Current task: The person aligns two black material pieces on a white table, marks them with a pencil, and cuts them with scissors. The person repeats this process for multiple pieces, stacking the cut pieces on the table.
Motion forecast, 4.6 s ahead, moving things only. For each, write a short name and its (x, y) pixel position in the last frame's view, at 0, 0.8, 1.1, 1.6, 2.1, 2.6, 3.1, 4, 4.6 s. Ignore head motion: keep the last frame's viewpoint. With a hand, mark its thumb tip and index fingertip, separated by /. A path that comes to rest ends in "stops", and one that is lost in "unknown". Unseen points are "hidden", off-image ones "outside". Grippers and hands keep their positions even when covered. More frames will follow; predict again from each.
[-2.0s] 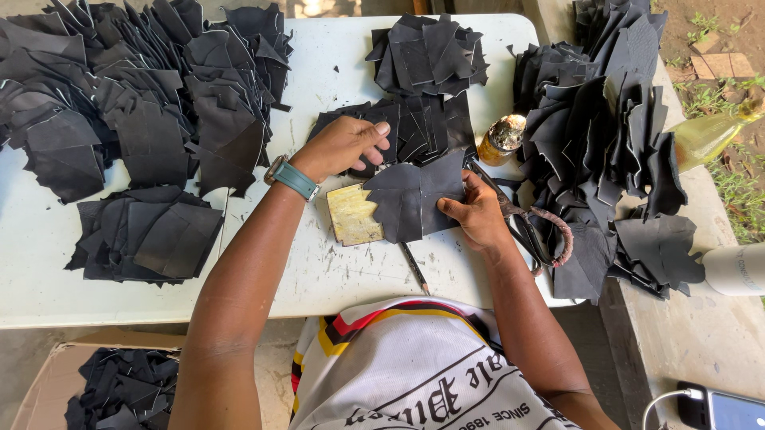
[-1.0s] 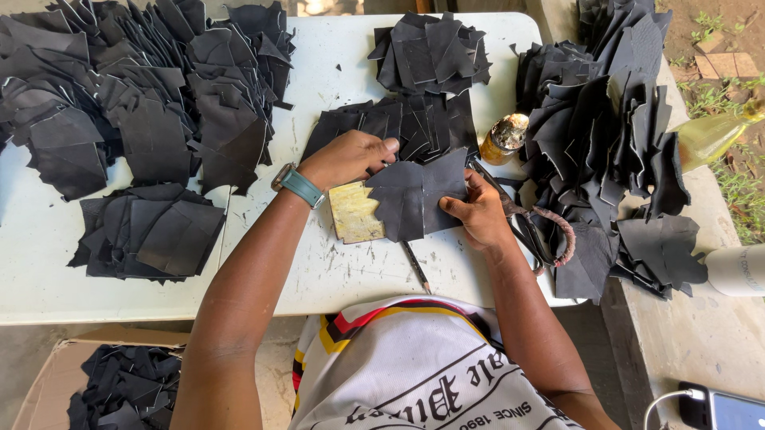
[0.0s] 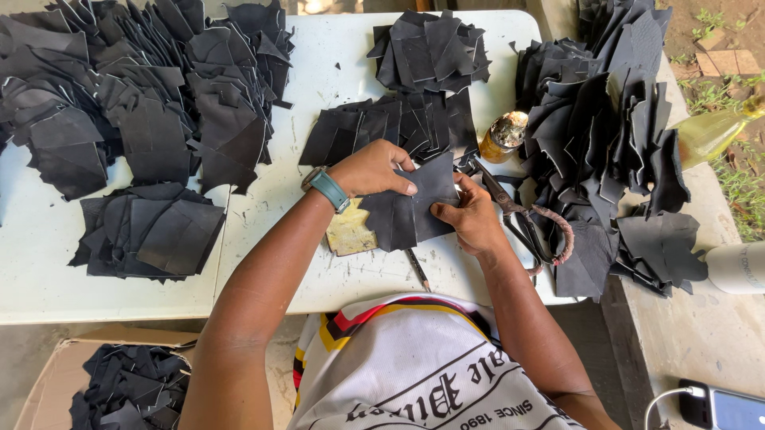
black seamed leather piece: (410, 205) (406, 214) (403, 219) (401, 224) (404, 214) (405, 220) (409, 221) (412, 220) (403, 225)
black pencil: (416, 266) (435, 284) (496, 225) (455, 207) (460, 200) (427, 175) (421, 180) (420, 181) (456, 189)
yellowish wooden block: (361, 229) (345, 235) stops
left hand: (414, 193)/(412, 174) (409, 203)/(411, 187) (405, 208)/(404, 191) (407, 191)/(407, 174) (390, 246)/(404, 216) (396, 249)/(408, 220) (396, 250)/(408, 221) (397, 246)/(406, 221) (376, 228)/(395, 214)
right hand: (431, 207)/(434, 178) (480, 296)/(466, 282) (454, 243)/(461, 237) (425, 229)/(436, 221) (424, 215)/(434, 208) (382, 188)/(395, 186) (383, 193)/(395, 190) (381, 190)/(395, 188) (407, 210)/(416, 200)

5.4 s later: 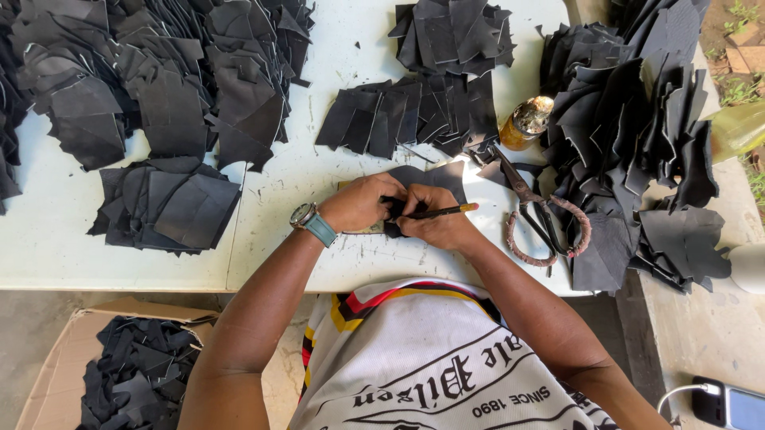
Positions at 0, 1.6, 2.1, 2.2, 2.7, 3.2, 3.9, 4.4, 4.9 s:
black seamed leather piece: (418, 183) (430, 206) (418, 211) (419, 207) (411, 197) (421, 203) (420, 205) (421, 197) (438, 189)
black pencil: (435, 213) (477, 239) stops
left hand: (386, 208)/(402, 199) (415, 185)/(413, 175) (409, 190)/(416, 176) (408, 188)/(412, 176) (402, 176)/(415, 162) (413, 184)/(422, 172) (416, 180)/(414, 175) (395, 192)/(410, 171) (427, 191)/(431, 172)

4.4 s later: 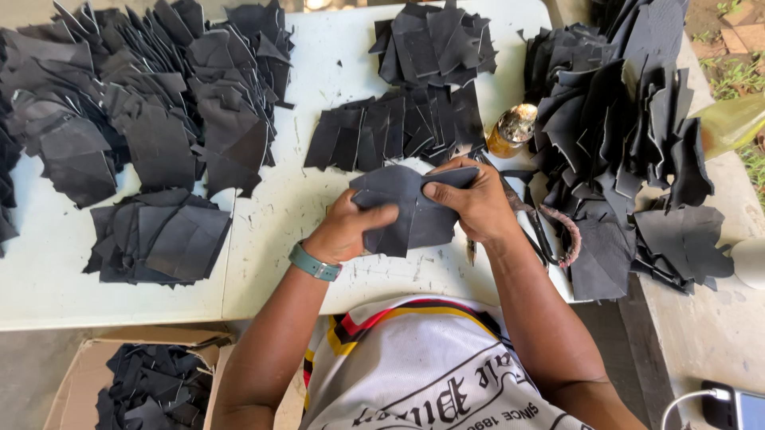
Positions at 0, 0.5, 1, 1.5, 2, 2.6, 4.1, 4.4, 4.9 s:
black seamed leather piece: (414, 209) (430, 200) (428, 203) (424, 201) (431, 198) (431, 193) (432, 196) (429, 195) (438, 186)
left hand: (386, 207)/(401, 184) (419, 203)/(421, 184) (417, 201)/(410, 175) (419, 199)/(416, 181) (414, 210)/(420, 186) (423, 196)/(420, 180) (421, 210)/(420, 189) (421, 208)/(416, 188) (421, 221)/(426, 201)
right hand: (429, 190)/(434, 178) (441, 206)/(439, 193) (436, 204)/(436, 191) (431, 202)/(438, 201) (444, 209)/(440, 188) (439, 197)/(440, 181) (438, 215)/(438, 194) (436, 214)/(436, 195) (444, 205)/(444, 184)

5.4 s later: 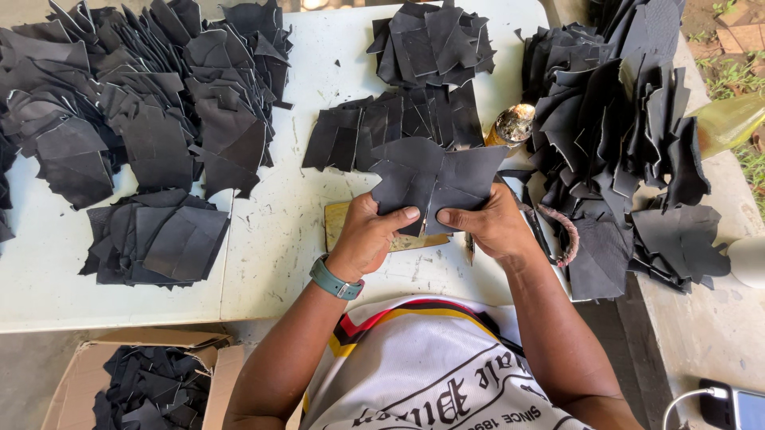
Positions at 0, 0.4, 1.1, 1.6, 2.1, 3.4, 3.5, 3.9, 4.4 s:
black seamed leather piece: (435, 183) (430, 183) (421, 158) (425, 158) (422, 162) (420, 179) (418, 185) (421, 217) (425, 229)
left hand: (416, 212)/(418, 193) (415, 212)/(415, 195) (412, 198)/(409, 175) (413, 207)/(411, 173) (411, 207)/(404, 185) (398, 195)/(388, 162) (390, 193)/(380, 155) (395, 205)/(400, 184) (410, 220)/(412, 194)
right hand: (441, 217)/(440, 189) (434, 214)/(436, 193) (438, 203)/(436, 187) (436, 207)/(435, 192) (429, 209)/(429, 199) (428, 205)/(427, 196) (434, 206)/(431, 196) (432, 207)/(429, 198) (431, 217)/(427, 203)

